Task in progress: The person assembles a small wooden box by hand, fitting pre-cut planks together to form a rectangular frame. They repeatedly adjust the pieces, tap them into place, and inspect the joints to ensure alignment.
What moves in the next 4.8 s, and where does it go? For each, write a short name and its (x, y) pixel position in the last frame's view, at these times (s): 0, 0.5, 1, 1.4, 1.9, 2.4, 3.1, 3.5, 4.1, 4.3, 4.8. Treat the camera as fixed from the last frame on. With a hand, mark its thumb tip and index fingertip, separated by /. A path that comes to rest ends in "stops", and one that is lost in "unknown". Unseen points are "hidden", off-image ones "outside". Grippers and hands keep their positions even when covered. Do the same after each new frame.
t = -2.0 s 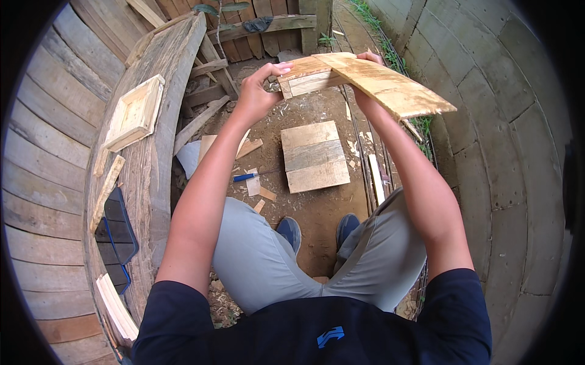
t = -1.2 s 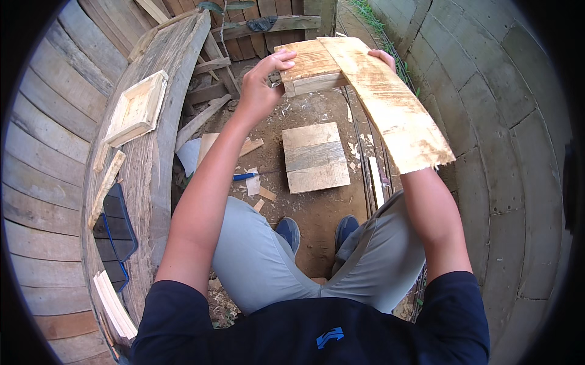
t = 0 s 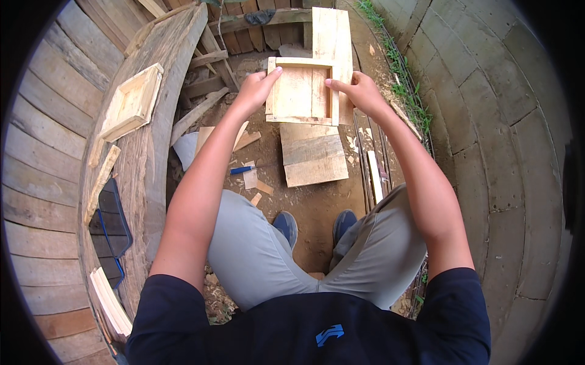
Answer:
small wooden box frame with partial bottom: (301, 91) (298, 93) (305, 88) (313, 85) (298, 100) (310, 101) (310, 100) (308, 101) (302, 100) (301, 101) (295, 100)
wide thin wooden plank: (334, 55) (331, 57) (342, 44) (349, 41) (328, 62) (340, 60) (337, 60) (336, 61) (330, 61) (329, 63) (331, 72)
left hand: (278, 69)/(275, 85) (277, 70)/(274, 85) (296, 85)/(275, 63) (291, 85)/(276, 56) (284, 97)/(270, 89) (300, 102)/(276, 86) (298, 99)/(282, 87) (291, 98)/(279, 89) (280, 99)/(277, 96) (280, 99)/(276, 95) (274, 96)/(268, 90)
right hand: (326, 84)/(343, 82) (325, 85)/(342, 85) (330, 86)/(344, 79) (337, 83)/(348, 76) (321, 89)/(333, 90) (319, 92)/(351, 88) (326, 90)/(351, 89) (329, 90)/(346, 89) (324, 87)/(342, 89) (320, 85)/(341, 88) (320, 85)/(335, 93)

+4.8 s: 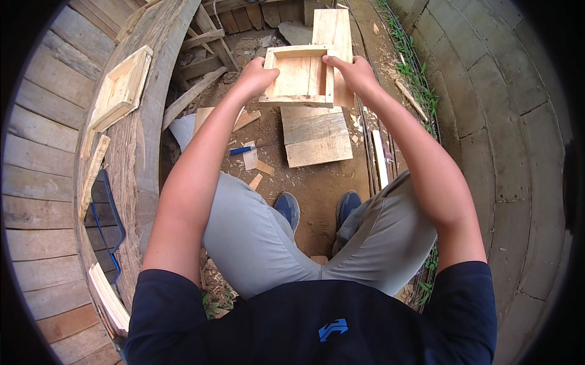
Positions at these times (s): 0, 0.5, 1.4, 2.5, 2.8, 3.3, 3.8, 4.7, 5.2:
small wooden box frame with partial bottom: (298, 76) (297, 73) (300, 74) (297, 75) (296, 77) (286, 88) (271, 78) (274, 73) (295, 56)
wide thin wooden plank: (336, 47) (337, 51) (338, 40) (338, 42) (339, 53) (329, 74) (310, 63) (319, 51) (331, 26)
left hand: (276, 72)/(269, 67) (275, 73)/(274, 72) (279, 67)/(276, 62) (280, 57)/(270, 59) (283, 66)/(273, 67) (274, 97)/(271, 93) (290, 95)/(293, 101) (298, 97)/(301, 97) (280, 64)/(266, 48)
right hand: (325, 60)/(341, 69) (330, 54)/(345, 65) (329, 60)/(348, 66) (323, 60)/(343, 62) (322, 60)/(341, 66) (331, 59)/(331, 72) (328, 52)/(332, 36) (318, 63)/(330, 19) (350, 37)/(344, 41)

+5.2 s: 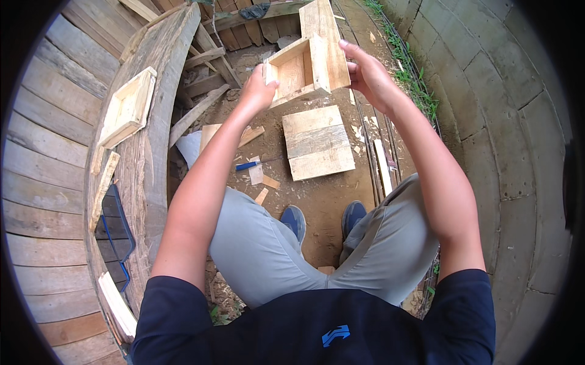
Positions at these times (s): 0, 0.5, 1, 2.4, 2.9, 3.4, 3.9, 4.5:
small wooden box frame with partial bottom: (295, 72) (295, 70) (286, 76) (278, 62) (274, 53) (269, 58) (297, 56) (278, 71)
wide thin wooden plank: (327, 41) (326, 26) (315, 46) (275, 22) (268, 13) (272, 17) (332, 75) (332, 75)
long narrow wooden stick: (383, 168) (383, 168) (383, 168) (455, 7) (370, 29) (332, 39) (359, 65) (424, 82)
left hand: (281, 80)/(268, 66) (277, 60)/(272, 64) (269, 68)/(269, 76) (257, 61)/(260, 71) (251, 52)/(250, 57) (260, 55)/(259, 59) (276, 44)/(273, 52) (261, 55)/(261, 57)
right hand: (345, 51)/(339, 55) (343, 61)/(343, 50) (409, 165)/(414, 159) (462, 80)/(471, 70) (404, 86)/(412, 76) (379, 101)/(389, 89) (394, 98)/(402, 87) (429, 109)/(435, 102)

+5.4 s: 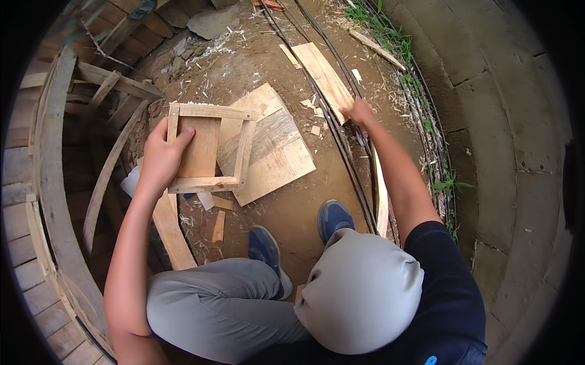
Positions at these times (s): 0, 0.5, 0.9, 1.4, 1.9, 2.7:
small wooden box frame with partial bottom: (210, 149) (209, 138) (213, 97) (199, 113) (216, 142) (228, 148)
wide thin wooden plank: (324, 80) (339, 77) (342, 119) (302, 146) (290, 153) (303, 140)
left hand: (191, 126)/(187, 123) (187, 120)/(184, 115) (166, 79)/(173, 74) (165, 99)/(168, 101) (196, 125)/(191, 128) (213, 128)/(188, 130)
right hand: (341, 108)/(356, 97) (363, 93)/(368, 88) (395, 62)/(391, 43) (280, 83)/(274, 75) (282, 128)/(286, 82) (296, 97)/(298, 87)

